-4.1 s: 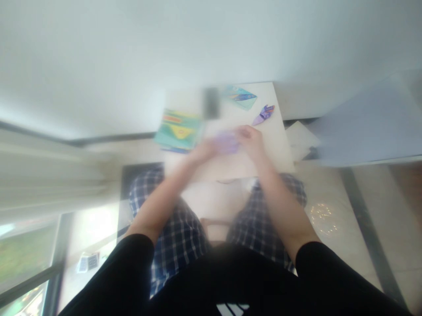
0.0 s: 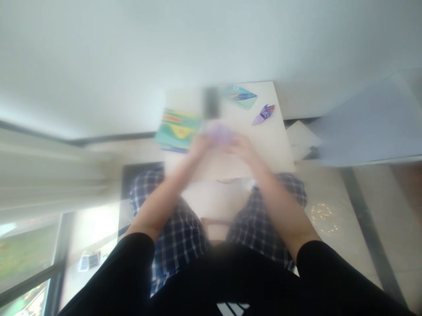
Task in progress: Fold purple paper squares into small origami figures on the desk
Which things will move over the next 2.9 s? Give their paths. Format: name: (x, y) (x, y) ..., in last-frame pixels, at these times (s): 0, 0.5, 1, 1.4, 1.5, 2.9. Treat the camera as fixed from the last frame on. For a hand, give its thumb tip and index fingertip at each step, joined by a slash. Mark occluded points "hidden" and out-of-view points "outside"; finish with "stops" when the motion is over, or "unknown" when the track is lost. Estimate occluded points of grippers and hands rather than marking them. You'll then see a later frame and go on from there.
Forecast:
right hand: (221, 145)/(223, 140) (224, 137)/(224, 143) (226, 135)/(224, 143) (222, 146)/(223, 140) (221, 146)/(222, 140) (231, 134)/(230, 130)

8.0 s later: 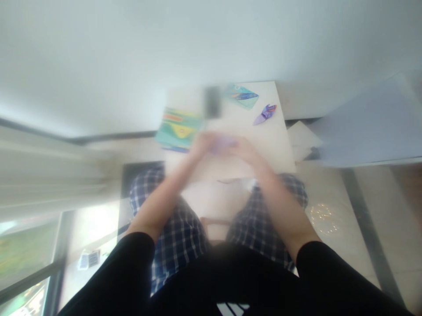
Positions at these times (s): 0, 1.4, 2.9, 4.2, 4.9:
folded light purple paper: (224, 144) (223, 145) (221, 146) (225, 134) (226, 133)
left hand: (218, 136)/(220, 139) (219, 135)/(220, 138) (215, 139)/(217, 142) (213, 134)/(214, 131) (211, 137)/(215, 131)
right hand: (219, 150)/(223, 147) (223, 151)/(224, 151) (222, 144)/(223, 151) (227, 140)/(225, 138) (228, 140)/(225, 136)

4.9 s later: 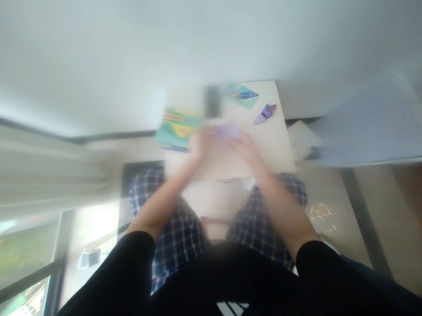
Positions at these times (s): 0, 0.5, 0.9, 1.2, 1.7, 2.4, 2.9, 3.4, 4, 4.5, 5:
left hand: (211, 136)/(215, 131) (217, 136)/(223, 131) (220, 135)/(224, 128) (219, 136)/(219, 125) (216, 136)/(219, 129) (216, 139)/(221, 137) (219, 136)/(219, 125) (216, 134)/(219, 127) (220, 142)/(218, 142) (224, 147)/(217, 146) (224, 148)/(219, 146)

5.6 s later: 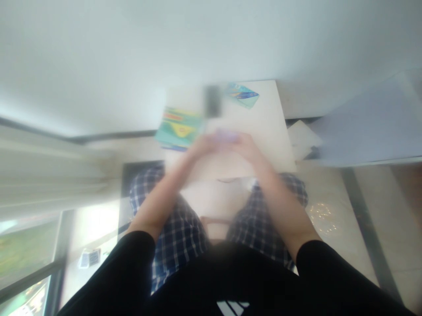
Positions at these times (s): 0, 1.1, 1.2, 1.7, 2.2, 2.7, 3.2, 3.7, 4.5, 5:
right hand: (223, 146)/(225, 141) (224, 147)/(225, 142) (224, 147)/(224, 141) (223, 146)/(224, 141) (229, 145)/(229, 142) (228, 144)/(229, 141) (227, 143)/(229, 143) (226, 149)/(226, 145) (226, 149)/(226, 150) (226, 149)/(228, 151)

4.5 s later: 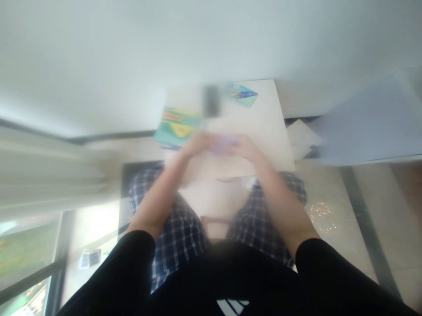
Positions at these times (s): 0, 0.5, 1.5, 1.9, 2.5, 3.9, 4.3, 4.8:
folded light purple paper: (225, 144) (225, 144) (225, 142) (225, 142) (224, 142) (230, 137) (227, 138) (225, 134)
left hand: (221, 142)/(220, 142) (219, 138)/(217, 141) (214, 128)/(215, 138) (217, 137)/(218, 138) (218, 138)/(217, 140) (226, 148)/(225, 146) (226, 149)/(222, 148) (220, 142)/(218, 142)
right hand: (225, 148)/(226, 150) (225, 148)/(228, 151) (227, 147)/(229, 150) (226, 148)/(228, 150) (224, 146)/(225, 147) (228, 142)/(230, 126) (229, 135)/(228, 127) (228, 135)/(228, 132)

